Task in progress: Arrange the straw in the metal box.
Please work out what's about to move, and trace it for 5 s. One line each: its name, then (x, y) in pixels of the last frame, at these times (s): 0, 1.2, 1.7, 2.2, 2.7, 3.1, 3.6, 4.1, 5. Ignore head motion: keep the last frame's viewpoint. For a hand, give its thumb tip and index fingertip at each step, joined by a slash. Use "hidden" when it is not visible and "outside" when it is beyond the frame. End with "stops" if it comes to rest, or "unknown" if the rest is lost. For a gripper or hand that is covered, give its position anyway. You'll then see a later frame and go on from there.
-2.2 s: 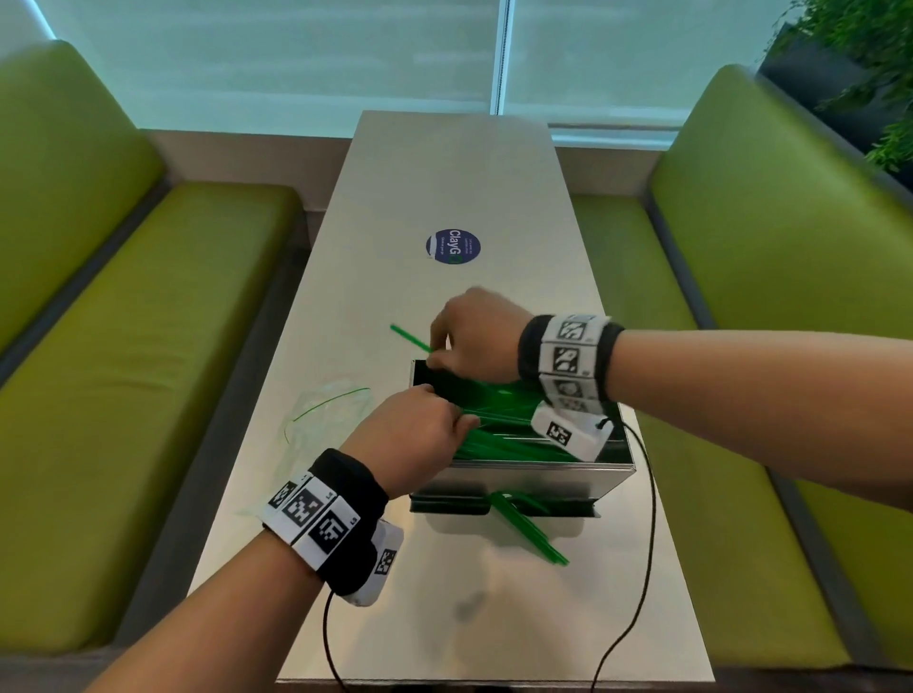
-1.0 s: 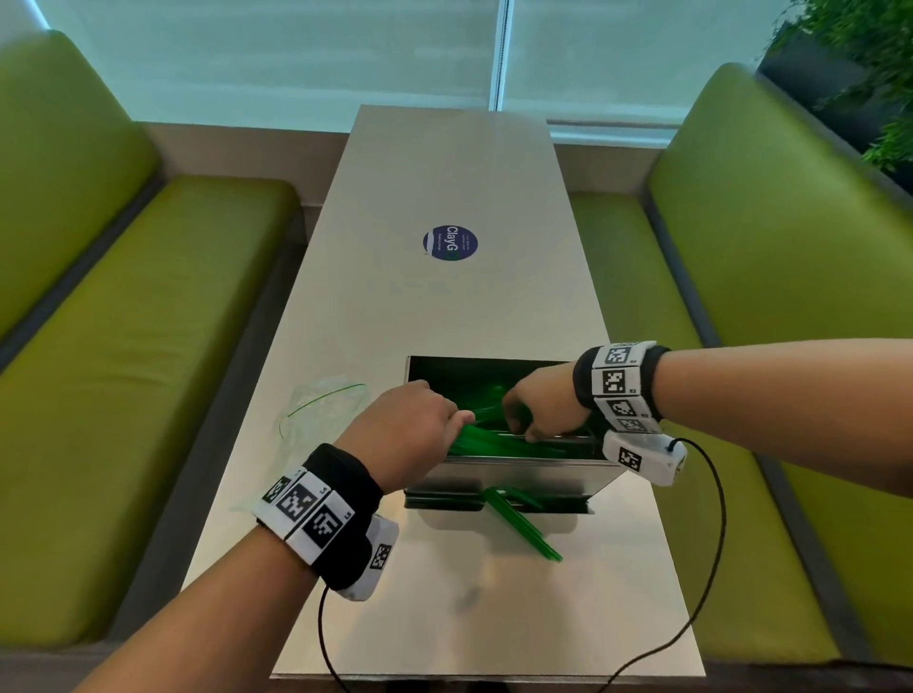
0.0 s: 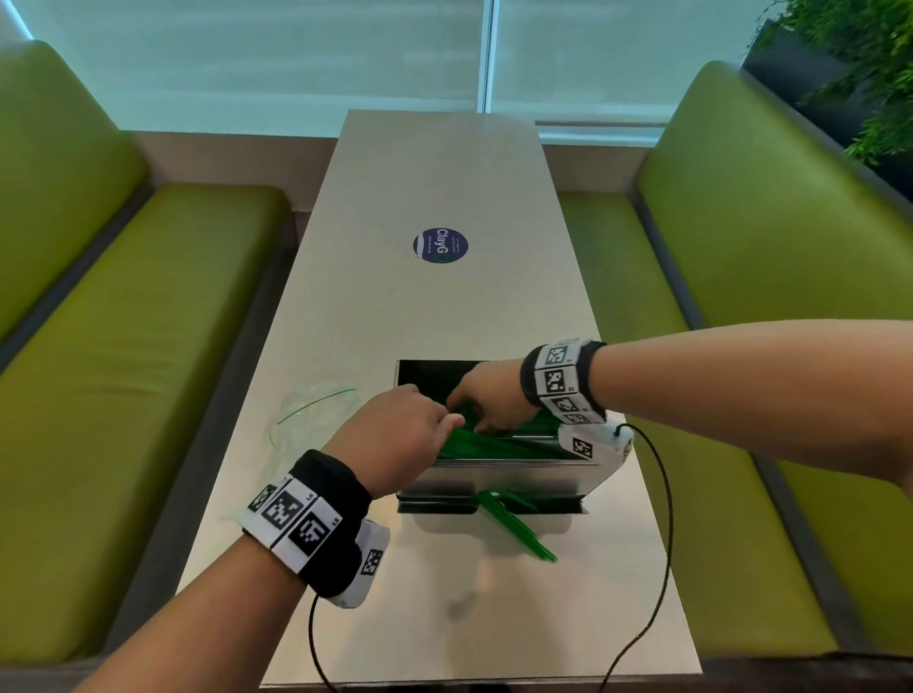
bunch of green straws: (485, 426) (468, 433) (472, 419) (481, 377) (452, 335) (471, 400) (457, 391) (464, 404) (468, 412)
left hand: (459, 410)/(439, 434) (425, 393)/(458, 377) (443, 442)/(433, 349) (410, 415)/(387, 337) (484, 440)/(460, 441) (472, 429)/(439, 451) (465, 438)/(446, 439) (468, 435)/(435, 449) (465, 438)/(440, 451)
right hand: (475, 433)/(452, 419) (496, 457)/(462, 447) (489, 450)/(481, 441) (493, 405)/(492, 409) (449, 366)/(443, 352) (490, 418)/(501, 395) (457, 397)/(444, 382) (446, 414)/(430, 384) (490, 431)/(493, 433)

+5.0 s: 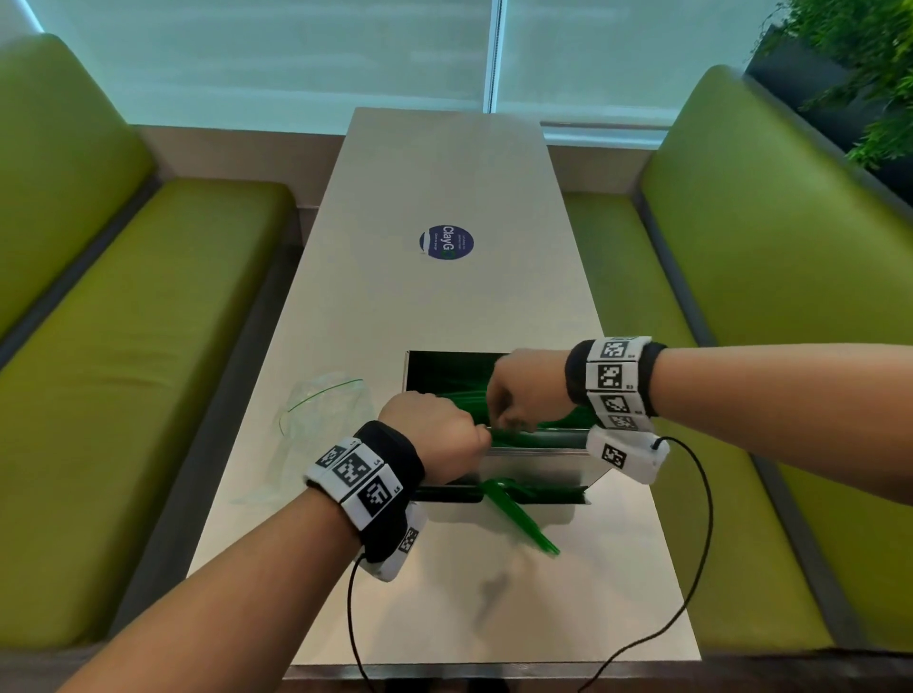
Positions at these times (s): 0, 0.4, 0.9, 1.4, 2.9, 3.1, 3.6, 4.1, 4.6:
thick bunch of green straws: hidden hidden (474, 415) (471, 401) (549, 237) (509, 267) (483, 388) (497, 390) (497, 390)
left hand: (474, 427)/(449, 439) (471, 430)/(449, 438) (455, 391)/(477, 384) (457, 451)/(394, 336) (456, 414)/(466, 421) (481, 426)/(471, 405) (498, 442)/(442, 452) (488, 434)/(445, 455) (479, 441)/(469, 456)
right hand: (497, 421)/(501, 424) (508, 421)/(509, 415) (504, 446)/(493, 446) (480, 442)/(482, 432) (506, 268)/(502, 261) (478, 300)/(474, 289) (495, 414)/(517, 392) (478, 408)/(492, 414) (550, 441)/(507, 434)

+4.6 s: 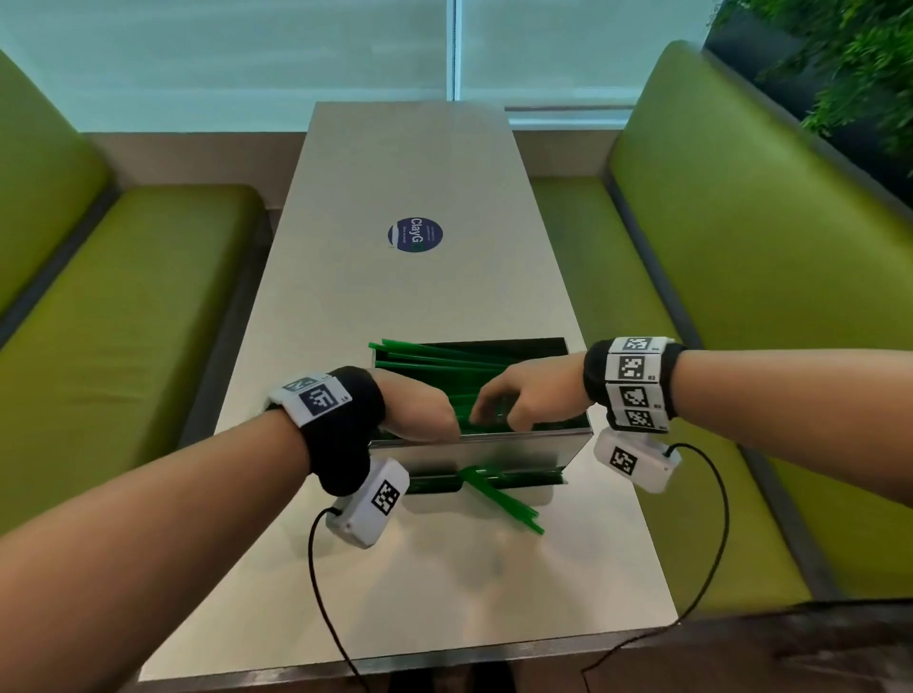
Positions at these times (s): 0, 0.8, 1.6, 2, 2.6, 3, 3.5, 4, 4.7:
small bunch of green straws: (474, 412) (464, 341) hidden hidden hidden hidden hidden hidden hidden
few green straws: (502, 499) (502, 499) (502, 499) (478, 483) (521, 517) (589, 378) (453, 378) (460, 373) hidden
left hand: (448, 431)/(438, 446) (392, 339)/(412, 296) (437, 446)/(436, 446) (434, 445)/(430, 454) (440, 445)/(433, 451) (431, 447)/(433, 445) (372, 414)/(335, 360) (419, 423)/(432, 392) (469, 407)/(474, 372)
right hand: (519, 426)/(477, 422) (468, 368)/(468, 370) (494, 528)/(506, 504) (477, 489)/(484, 491) (556, 552)/(567, 556) (623, 455)/(658, 474) (490, 401)/(496, 387) (502, 417)/(529, 393) (557, 496)/(552, 479)

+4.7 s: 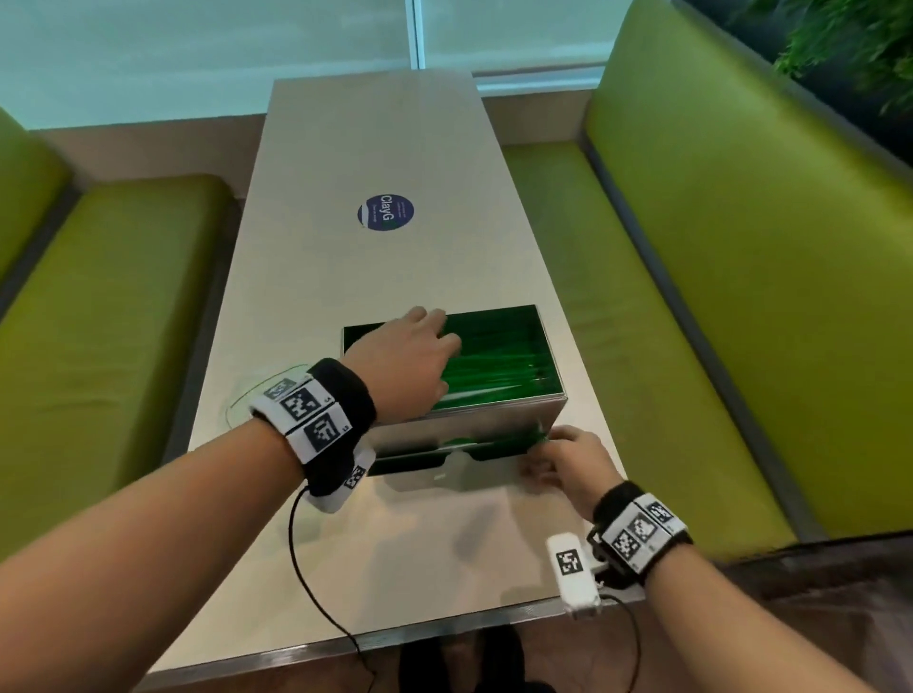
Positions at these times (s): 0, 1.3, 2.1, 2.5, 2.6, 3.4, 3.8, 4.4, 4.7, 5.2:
left hand: (442, 382)/(446, 346) (426, 406)/(436, 406) (409, 395)/(410, 406) (404, 388)/(403, 395) (405, 390)/(409, 401) (401, 380)/(381, 380) (402, 374)/(392, 365) (383, 406)/(383, 400) (394, 404)/(391, 404) (408, 395)/(388, 395)
right hand: (539, 463)/(533, 447) (519, 455)/(513, 451) (475, 390)/(476, 393) (475, 395)/(473, 397) (480, 396)/(476, 405) (472, 370)/(490, 363) (486, 365)/(504, 364) (484, 384)/(493, 383) (498, 395)/(490, 402) (482, 387)/(492, 380)

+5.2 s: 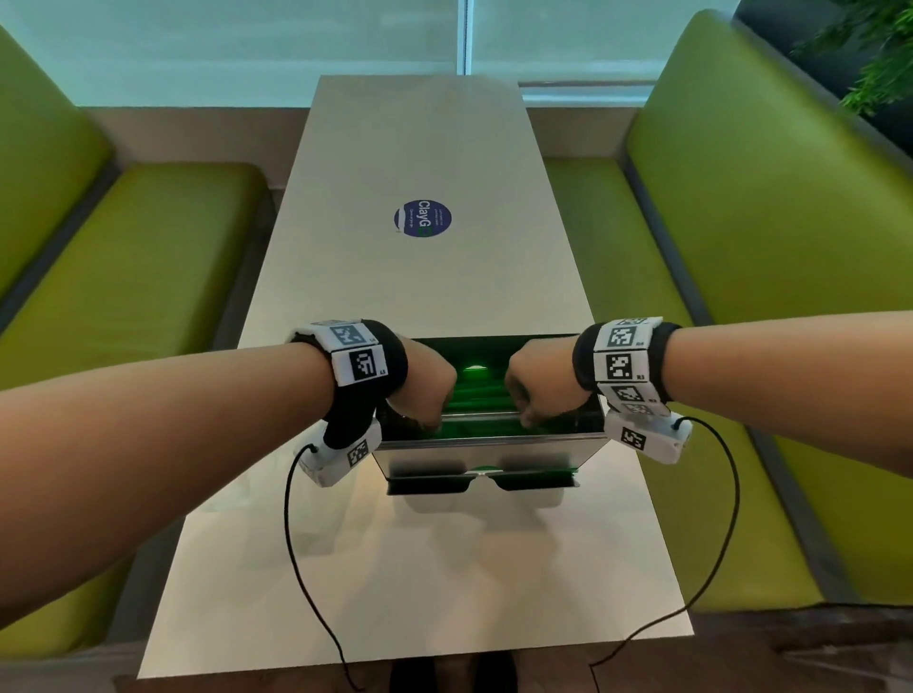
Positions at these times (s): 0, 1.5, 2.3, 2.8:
left hand: (441, 417)/(419, 414) (430, 404)/(412, 391) (438, 414)/(419, 409) (440, 399)/(433, 404)
right hand: (518, 416)/(528, 408) (522, 385)/(522, 380) (517, 415)/(521, 408) (510, 409)/(513, 401)

